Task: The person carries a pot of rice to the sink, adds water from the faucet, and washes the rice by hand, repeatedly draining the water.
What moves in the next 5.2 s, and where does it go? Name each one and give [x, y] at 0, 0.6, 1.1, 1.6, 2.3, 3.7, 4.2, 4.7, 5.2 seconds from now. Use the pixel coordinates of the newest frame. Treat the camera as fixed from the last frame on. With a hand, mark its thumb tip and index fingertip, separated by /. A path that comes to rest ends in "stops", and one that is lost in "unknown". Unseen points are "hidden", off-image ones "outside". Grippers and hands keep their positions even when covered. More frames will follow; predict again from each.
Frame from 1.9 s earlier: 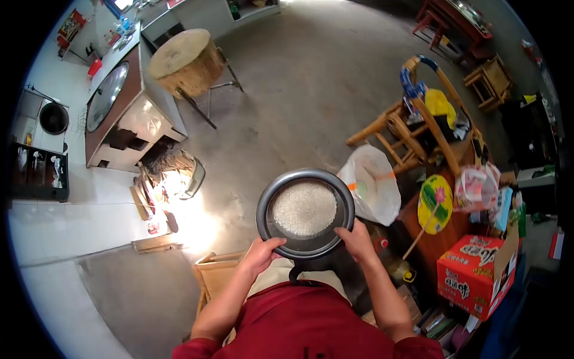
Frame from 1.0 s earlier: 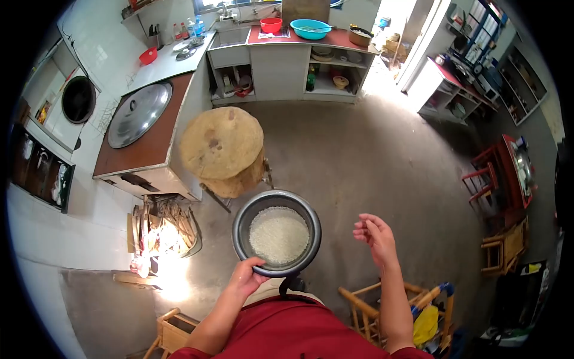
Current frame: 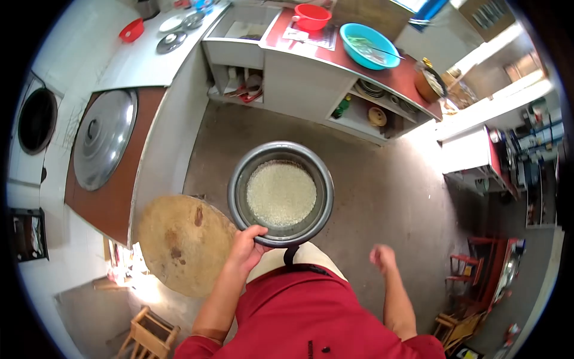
dark metal rice pot: [281, 194] [244, 68] [232, 28] [233, 10] [239, 9] [243, 11] stops
left hand: [263, 232]/[269, 226] [231, 84]/[236, 86] [224, 36]/[228, 38] [226, 15]/[229, 18] [229, 13]/[231, 15] stops
right hand: [377, 249]/[374, 250] [299, 61]/[294, 65] outside outside outside [247, 12]/[246, 12] [234, 15]/[237, 15] [232, 18]/[231, 19] [230, 14]/[230, 15]

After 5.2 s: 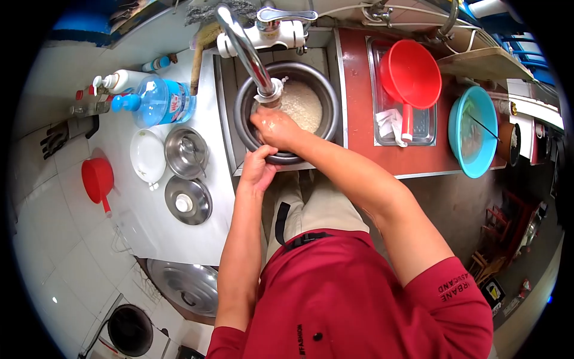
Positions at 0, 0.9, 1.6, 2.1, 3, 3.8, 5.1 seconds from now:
dark metal rice pot: [286, 113] [285, 114] [283, 117] [285, 114] [286, 121] [292, 128] [257, 143]
left hand: [273, 148]/[275, 142] [275, 149]/[275, 139] [274, 151]/[276, 147] [278, 147]/[279, 145] [274, 155]/[276, 147] [281, 160]/[282, 154] [253, 177]/[254, 169]
right hand: [258, 130]/[257, 123] [272, 129]/[265, 116] [274, 73]/[267, 83] [277, 109]/[275, 96] [290, 152]/[289, 147] [276, 147]/[270, 144] [290, 134]/[290, 113]

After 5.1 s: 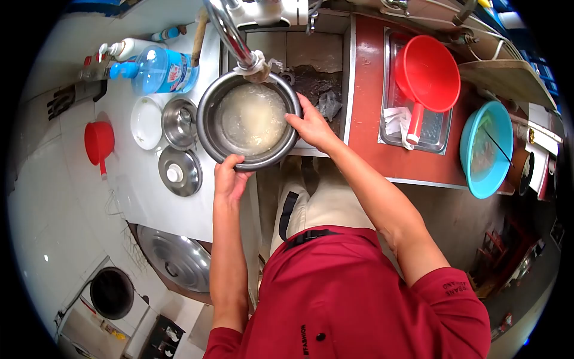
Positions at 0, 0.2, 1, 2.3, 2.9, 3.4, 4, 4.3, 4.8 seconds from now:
dark metal rice pot: [249, 120] [252, 130] [275, 150] [273, 152] [265, 151] [258, 154] [262, 157] stops
left hand: [240, 155]/[243, 147] [246, 168]/[247, 157] [268, 186]/[270, 176] [266, 181]/[270, 178] [251, 183]/[253, 175] [239, 184]/[243, 174] [237, 177]/[241, 169] [240, 172]/[243, 164] [239, 165]/[239, 158]
right hand: [285, 115]/[290, 94] [289, 123]/[292, 100] [264, 154]/[254, 143] [264, 165]/[258, 159] [305, 95]/[295, 93] [288, 102]/[272, 98] [296, 107]/[279, 106] [296, 104]/[279, 103] [300, 107]/[284, 105]

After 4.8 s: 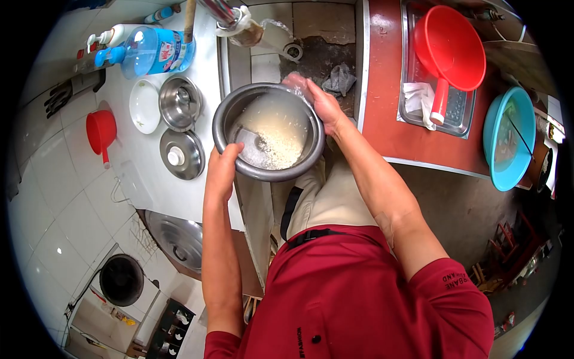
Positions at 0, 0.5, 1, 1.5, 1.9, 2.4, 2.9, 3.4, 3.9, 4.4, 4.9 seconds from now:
dark metal rice pot: [268, 132] [267, 130] [265, 126] [264, 119] [265, 113] [268, 101] [275, 73] [294, 57] [275, 61] [287, 62] [296, 59]
left hand: [238, 145]/[240, 137] [234, 136]/[236, 132] [231, 126]/[235, 129] [229, 113]/[233, 123] [229, 102]/[234, 113] [230, 83]/[234, 100] [250, 110]/[258, 108] [267, 95]/[276, 95] [269, 98]/[271, 96] [275, 96]/[278, 91] [281, 95]/[284, 90]

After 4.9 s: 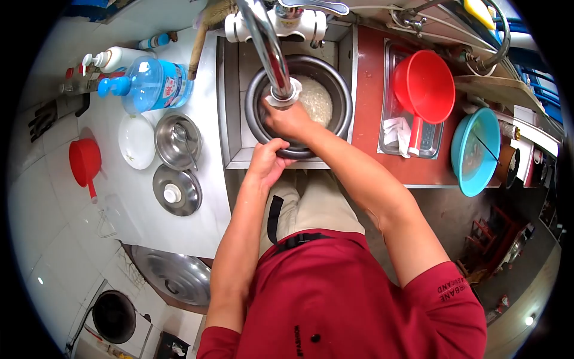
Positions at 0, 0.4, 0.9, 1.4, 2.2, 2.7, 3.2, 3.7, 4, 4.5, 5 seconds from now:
dark metal rice pot: [299, 107] [301, 116] [301, 117] [294, 115] [295, 119] [301, 118] [280, 113] [281, 108] [276, 105] [258, 126] [259, 145]
left hand: [286, 141]/[288, 135] [287, 151]/[289, 146] [285, 152]/[289, 145] [278, 150]/[281, 144] [278, 153]/[282, 144] [283, 154]/[287, 144] [267, 149]/[270, 141] [267, 142]/[270, 138] [265, 143]/[269, 138] [253, 164]/[253, 153] [255, 177]/[257, 173]
right hand: [270, 114]/[270, 107] [301, 103]/[299, 96] [285, 144]/[281, 143] [304, 130]/[305, 118] [283, 141]/[278, 138] [274, 120]/[271, 114] [271, 89]/[269, 95] [270, 76]/[268, 88] [326, 87]/[321, 77] [304, 127]/[307, 108] [296, 150]/[299, 127]

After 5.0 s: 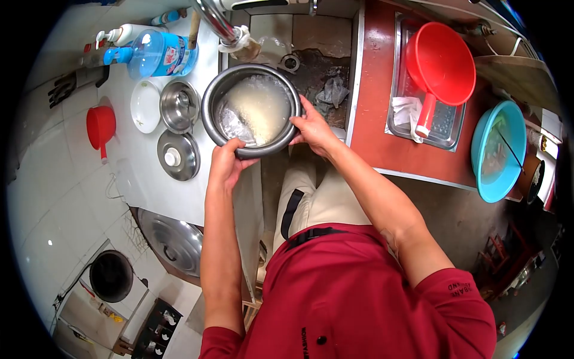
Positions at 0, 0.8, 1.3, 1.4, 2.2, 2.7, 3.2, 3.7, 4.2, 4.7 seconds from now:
dark metal rice pot: [251, 110] [252, 111] [251, 110] [251, 109] [257, 101] [261, 102] [270, 84] [273, 82] [268, 75] [266, 74]
left hand: [242, 141]/[246, 138] [237, 133]/[231, 123] [236, 126]/[227, 107] [237, 125]/[228, 107] [244, 112]/[228, 96] [249, 107]/[236, 95] [244, 112]/[245, 107] [252, 114]/[260, 114] [248, 110]/[254, 104] [246, 110]/[251, 104]
right hand: [290, 118]/[298, 97] [292, 123]/[291, 105] [292, 120]/[289, 108] [292, 120]/[287, 108] [295, 114]/[289, 106] [300, 113]/[293, 108] [317, 85]/[323, 61] [320, 70]/[317, 41] [314, 63]/[314, 37] [310, 60]/[310, 41]

